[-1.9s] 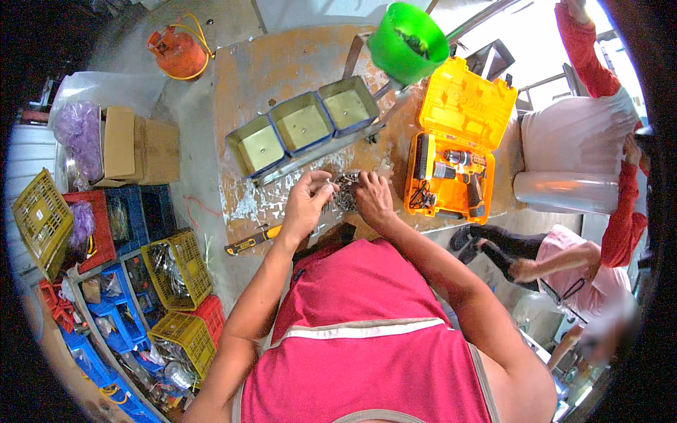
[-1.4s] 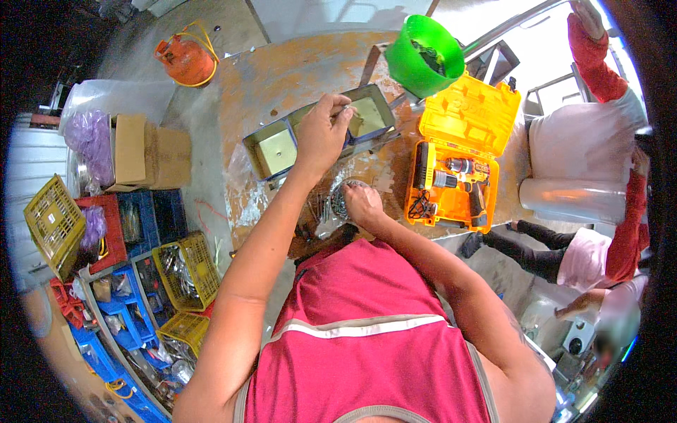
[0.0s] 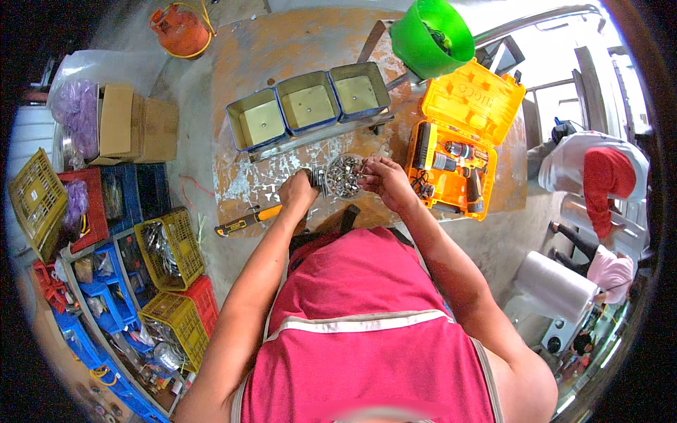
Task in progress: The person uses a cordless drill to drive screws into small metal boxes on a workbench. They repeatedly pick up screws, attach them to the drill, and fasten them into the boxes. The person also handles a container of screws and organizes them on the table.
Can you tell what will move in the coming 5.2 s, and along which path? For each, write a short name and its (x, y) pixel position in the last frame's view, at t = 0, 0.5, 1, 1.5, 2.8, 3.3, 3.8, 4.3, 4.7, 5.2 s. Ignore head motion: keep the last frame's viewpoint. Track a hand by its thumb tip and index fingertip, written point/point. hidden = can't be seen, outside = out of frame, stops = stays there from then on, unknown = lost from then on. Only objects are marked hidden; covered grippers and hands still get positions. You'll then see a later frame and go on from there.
bunch of long steel bolts: (318, 179) (308, 178) (348, 87) (359, 92) stops
bunch of long steel bolts: hidden hidden hidden hidden (306, 180) (336, 94) (334, 86) (330, 85) (348, 96) (356, 92)
left hand: (316, 189)/(308, 181) (302, 187)/(298, 184) (350, 94)/(339, 98) (317, 194)/(308, 197) (304, 189)/(298, 184) (346, 106)/(333, 108) (340, 80)/(349, 74) (340, 81)/(344, 76) (354, 97)/(357, 93) (324, 170)/(326, 170)
right hand: (370, 162)/(366, 161) (386, 163)/(378, 163) (392, 164)/(386, 164) (387, 122)/(383, 122) (372, 181)/(373, 172) (349, 182)/(348, 178) (347, 184)/(347, 181) (353, 183)/(352, 173) (370, 172)/(364, 170) (374, 177)/(369, 174)

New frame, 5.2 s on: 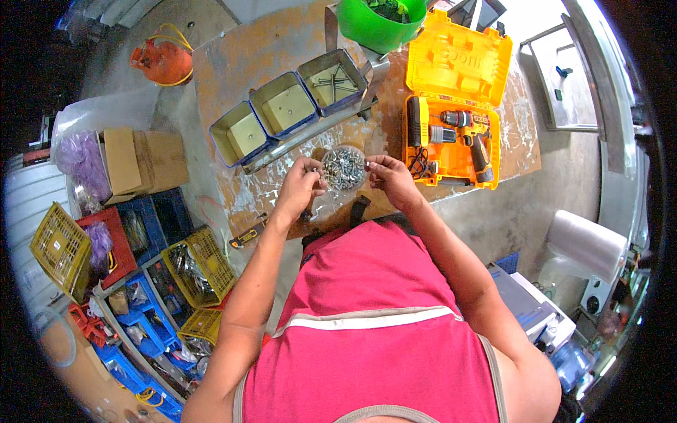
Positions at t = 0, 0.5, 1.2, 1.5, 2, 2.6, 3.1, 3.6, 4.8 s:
round clear tub of screws: (344, 167) (344, 167) (344, 167) (344, 167) (345, 171) (357, 160) (349, 170) (354, 169) (350, 162)
left hand: (317, 167)/(320, 167) (339, 169)/(333, 164) (331, 175)/(334, 165) (331, 159)/(334, 155) (329, 169)/(330, 161) (333, 151)/(327, 112) (305, 149)/(308, 122) (349, 186)/(353, 170) (321, 171)/(319, 163)
right hand: (371, 164)/(366, 162) (386, 168)/(380, 160) (377, 166)/(376, 157) (363, 171)/(372, 160) (360, 175)/(356, 152) (375, 177)/(358, 139) (364, 178)/(356, 140) (360, 181)/(361, 150) (358, 173)/(359, 148)

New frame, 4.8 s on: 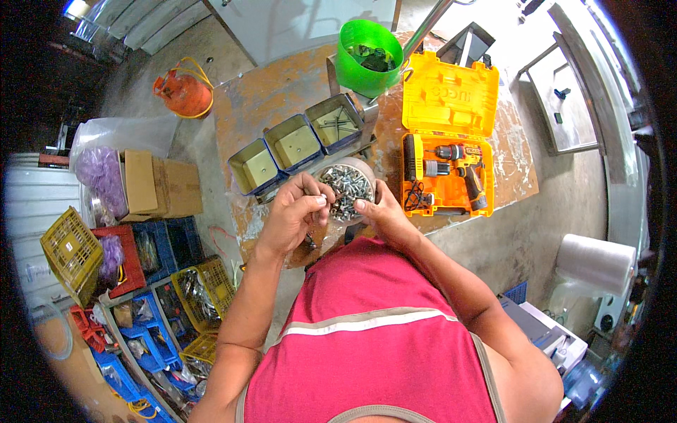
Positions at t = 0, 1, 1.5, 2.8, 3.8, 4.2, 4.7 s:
few short silver screws: (322, 198) (322, 188) (329, 178) hidden (317, 193) (318, 190) (323, 180)
left hand: (321, 197)/(319, 190) (327, 186)/(328, 185) (351, 199)/(353, 189) (356, 199)/(355, 190) (340, 189)/(344, 192) (341, 187)/(343, 189) (317, 171)/(325, 183)

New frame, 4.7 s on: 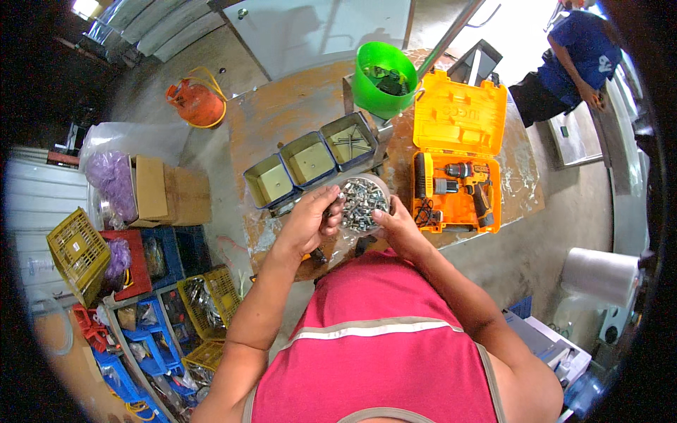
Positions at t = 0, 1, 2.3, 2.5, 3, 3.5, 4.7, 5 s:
few short silver screws: (338, 197) (275, 177) stops
few medium silver bolts: hidden hidden hidden (346, 204) (302, 164) (304, 153) stops
left hand: (332, 188)/(340, 200) (284, 178)/(282, 174) (350, 214)/(344, 208) (349, 211)/(347, 208) (297, 153)/(306, 150) (304, 156)/(306, 150) (346, 208)/(343, 203) (326, 198)/(334, 200)

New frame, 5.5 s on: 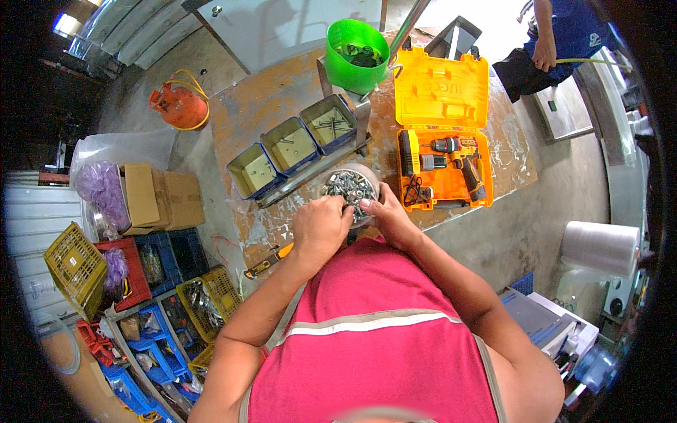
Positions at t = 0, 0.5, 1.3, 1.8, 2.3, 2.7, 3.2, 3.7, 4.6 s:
round clear tub of screws: (350, 195) (354, 188) (350, 193) (355, 201) (364, 213) stops
left hand: (351, 211)/(341, 209) (326, 192)/(332, 189) (349, 200)/(341, 188) (319, 204)/(319, 203) (325, 207)/(323, 202) (335, 209)/(334, 202) (362, 212)/(365, 208) (363, 209)/(367, 204) (359, 209)/(360, 198)
right hand: (361, 201)/(363, 185) (369, 193)/(366, 181) (363, 196)/(360, 184) (369, 205)/(367, 195) (372, 213)/(382, 199) (389, 214)/(392, 207) (395, 210)/(395, 204) (394, 211)/(393, 206) (391, 215)/(393, 210)

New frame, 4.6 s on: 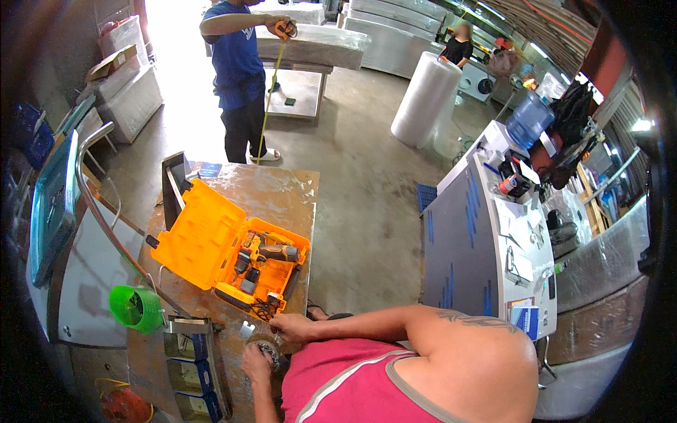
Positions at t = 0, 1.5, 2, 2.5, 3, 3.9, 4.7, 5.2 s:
left hand: (266, 352)/(257, 346) (254, 358)/(252, 352) (246, 365)/(245, 361) (199, 412)/(194, 410) (265, 353)/(267, 354) (254, 357)/(252, 355) (193, 422)/(191, 421) (245, 371)/(240, 369)
right hand: (278, 333)/(275, 330) (257, 357)/(248, 351) (255, 355)/(246, 351) (259, 335)/(254, 331) (265, 333)/(260, 330) (259, 359)/(250, 354) (260, 342)/(248, 335) (263, 331)/(252, 326)

